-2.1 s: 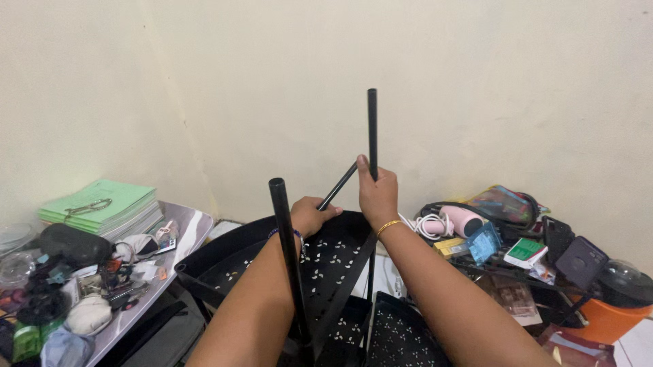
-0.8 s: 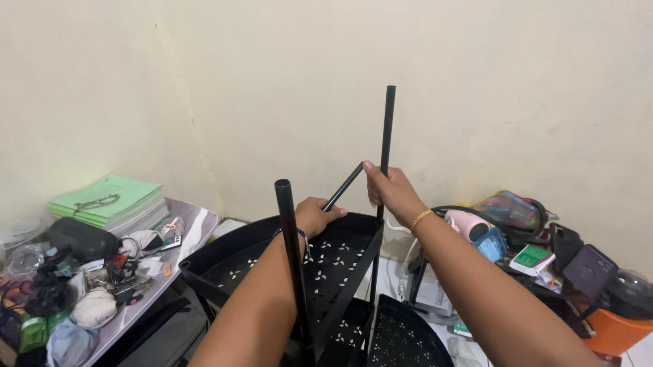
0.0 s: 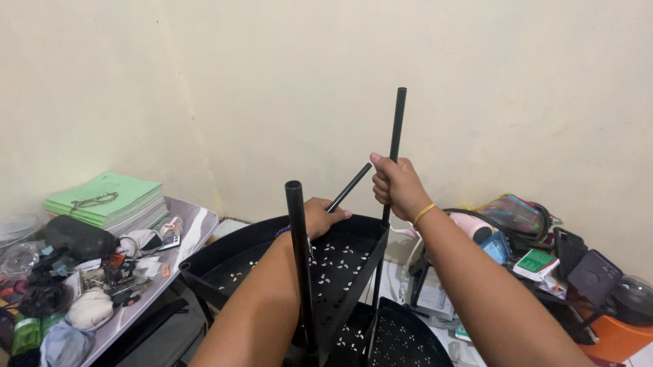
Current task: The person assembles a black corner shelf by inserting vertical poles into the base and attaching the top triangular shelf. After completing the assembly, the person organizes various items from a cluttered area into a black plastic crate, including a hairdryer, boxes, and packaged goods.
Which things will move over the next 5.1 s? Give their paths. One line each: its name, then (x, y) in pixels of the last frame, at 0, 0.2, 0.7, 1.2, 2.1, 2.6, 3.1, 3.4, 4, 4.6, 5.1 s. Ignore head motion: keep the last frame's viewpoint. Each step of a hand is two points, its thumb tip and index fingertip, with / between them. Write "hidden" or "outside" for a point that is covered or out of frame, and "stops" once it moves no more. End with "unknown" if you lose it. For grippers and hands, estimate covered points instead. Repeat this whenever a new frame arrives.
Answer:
black shelf pole: (394, 156) (393, 155) (391, 152) (390, 156) (368, 183) stops
black shelf pole: (339, 200) (337, 201) (337, 197) (337, 199) (228, 154) (239, 154) (214, 164) (196, 168) (190, 172) (197, 173) (202, 176)
left hand: (350, 214)/(341, 219) (351, 214)/(342, 217) (349, 212)/(342, 215) (348, 215)/(341, 217) (230, 167)/(245, 160) (164, 235)/(151, 222) (238, 257)/(206, 238) (235, 257)/(211, 235) (234, 257)/(207, 235) (241, 255)/(207, 235) (243, 255)/(209, 230)
right hand: (373, 154)/(394, 176) (375, 152)/(390, 176) (376, 154)/(384, 177) (370, 156)/(392, 179) (303, 129)/(299, 115) (221, 162)/(219, 170) (184, 159)/(206, 181) (166, 166)/(189, 185) (158, 172)/(183, 190) (164, 174)/(196, 192) (169, 172)/(186, 195)

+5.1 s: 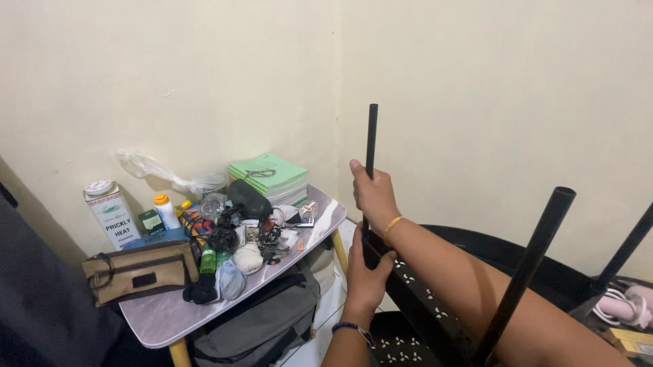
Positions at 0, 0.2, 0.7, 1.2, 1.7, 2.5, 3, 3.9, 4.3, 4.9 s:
left hand: (393, 254)/(363, 222) (387, 254)/(356, 222) (392, 252)/(356, 221) (391, 255)/(359, 225) (381, 247)/(353, 223) (343, 240)/(328, 226) unknown
right hand: (351, 162)/(358, 185) (358, 151)/(360, 169) (351, 149)/(364, 172) (350, 157)/(366, 177) (576, 200)/(561, 205) outside outside outside outside outside

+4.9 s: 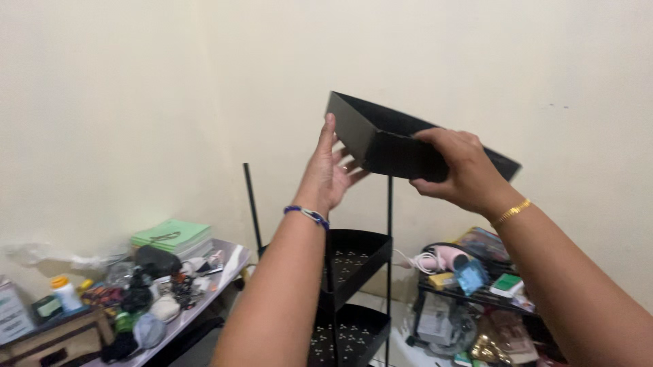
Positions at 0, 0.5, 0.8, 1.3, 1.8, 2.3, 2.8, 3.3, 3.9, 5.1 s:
black triangular shelf tray: (408, 141) (303, 143) (297, 148) (290, 136) (273, 145) (285, 147) (297, 152) stops
left hand: (329, 117)/(349, 127) (278, 137)/(244, 154) (282, 144)/(236, 167) (259, 133)/(228, 128) (238, 136)/(211, 117) (234, 142)/(202, 175) (251, 154)/(217, 177) (257, 143)/(219, 166) (259, 144)/(219, 165) (259, 140)/(223, 162)
right hand: (415, 184)/(416, 143) (337, 171)/(322, 140) (337, 173)/(324, 141) (328, 164)/(319, 130) (324, 169)/(317, 132) (313, 174)/(300, 123) (342, 139)/(349, 110) (348, 125)/(360, 124) (343, 131)/(369, 126) (344, 137)/(356, 132)

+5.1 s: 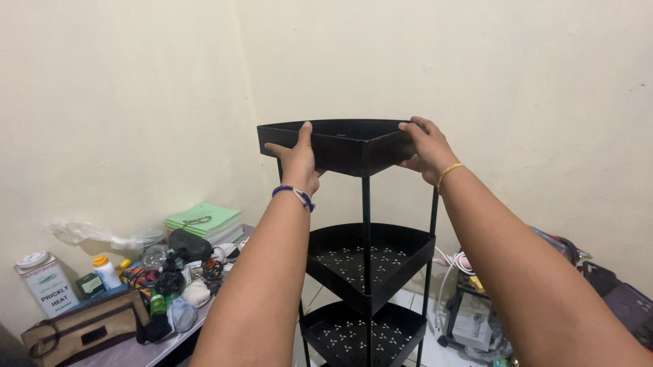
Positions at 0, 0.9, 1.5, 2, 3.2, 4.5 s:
left hand: (308, 126)/(267, 149) (337, 136)/(346, 160) (348, 136)/(362, 159) (343, 137)/(361, 155) (370, 191)/(373, 183) (287, 187)/(273, 179)
right hand: (402, 125)/(412, 120) (404, 122)/(414, 114) (404, 122)/(414, 112) (364, 141)/(373, 134) (349, 157)/(365, 153) (349, 162)/(366, 156)

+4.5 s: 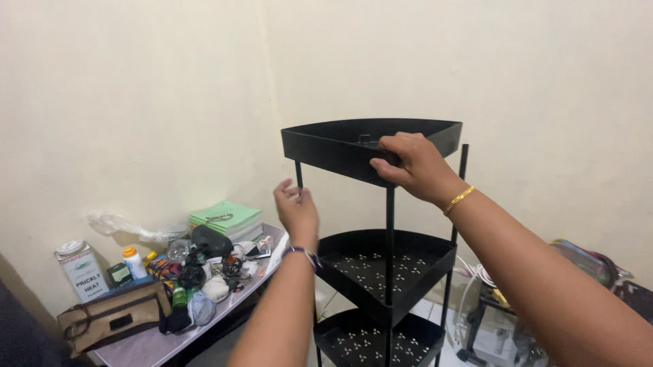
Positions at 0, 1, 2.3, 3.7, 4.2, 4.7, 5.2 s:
black shelf pole: (300, 181) (299, 196) (303, 201) stops
black triangular shelf tray: (371, 148) (371, 145) (374, 146) (383, 134) stops
left hand: (307, 188)/(293, 180) (285, 152)/(301, 157) (286, 153)/(294, 144) (309, 164)/(309, 159) stops
right hand: (372, 165)/(389, 159) (370, 160)/(389, 161) (372, 159)/(394, 167) (310, 141)/(315, 126) (311, 145)/(312, 131) stops

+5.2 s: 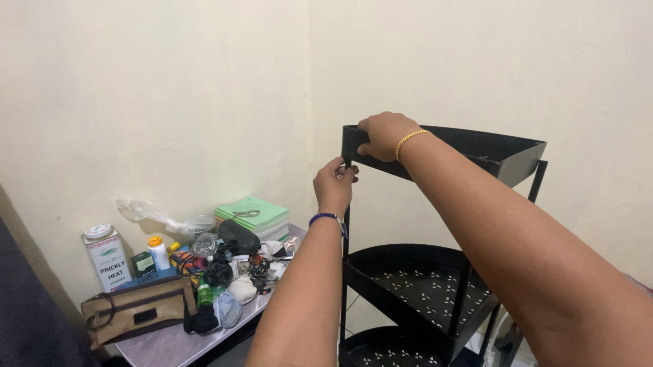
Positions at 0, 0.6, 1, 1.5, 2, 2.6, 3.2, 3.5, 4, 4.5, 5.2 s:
black shelf pole: (347, 211) (346, 209) (347, 209) (345, 211) (345, 213) (353, 215) (363, 182) stops
black triangular shelf tray: (451, 149) (452, 148) (452, 149) (451, 146) (449, 147) (444, 158) (442, 158) (442, 158) (448, 166) (451, 147) (437, 155)
left hand: (353, 168)/(351, 160) (352, 166)/(350, 161) (353, 168)/(353, 164) (352, 169)/(350, 163) (350, 169)/(332, 133) (347, 166)/(331, 142) (479, 229)/(474, 223) (477, 229)/(473, 223) (345, 183)/(333, 170) (350, 166)/(351, 160) (349, 182)/(322, 164)
right hand: (363, 152)/(363, 134) (362, 152)/(363, 132) (362, 154)/(361, 133) (362, 153)/(361, 134) (361, 158)/(358, 134) (430, 170)/(447, 164) (435, 171)/(450, 182) (433, 174)/(446, 179) (388, 147)/(402, 139) (353, 137)/(355, 133) (437, 84)/(438, 81)

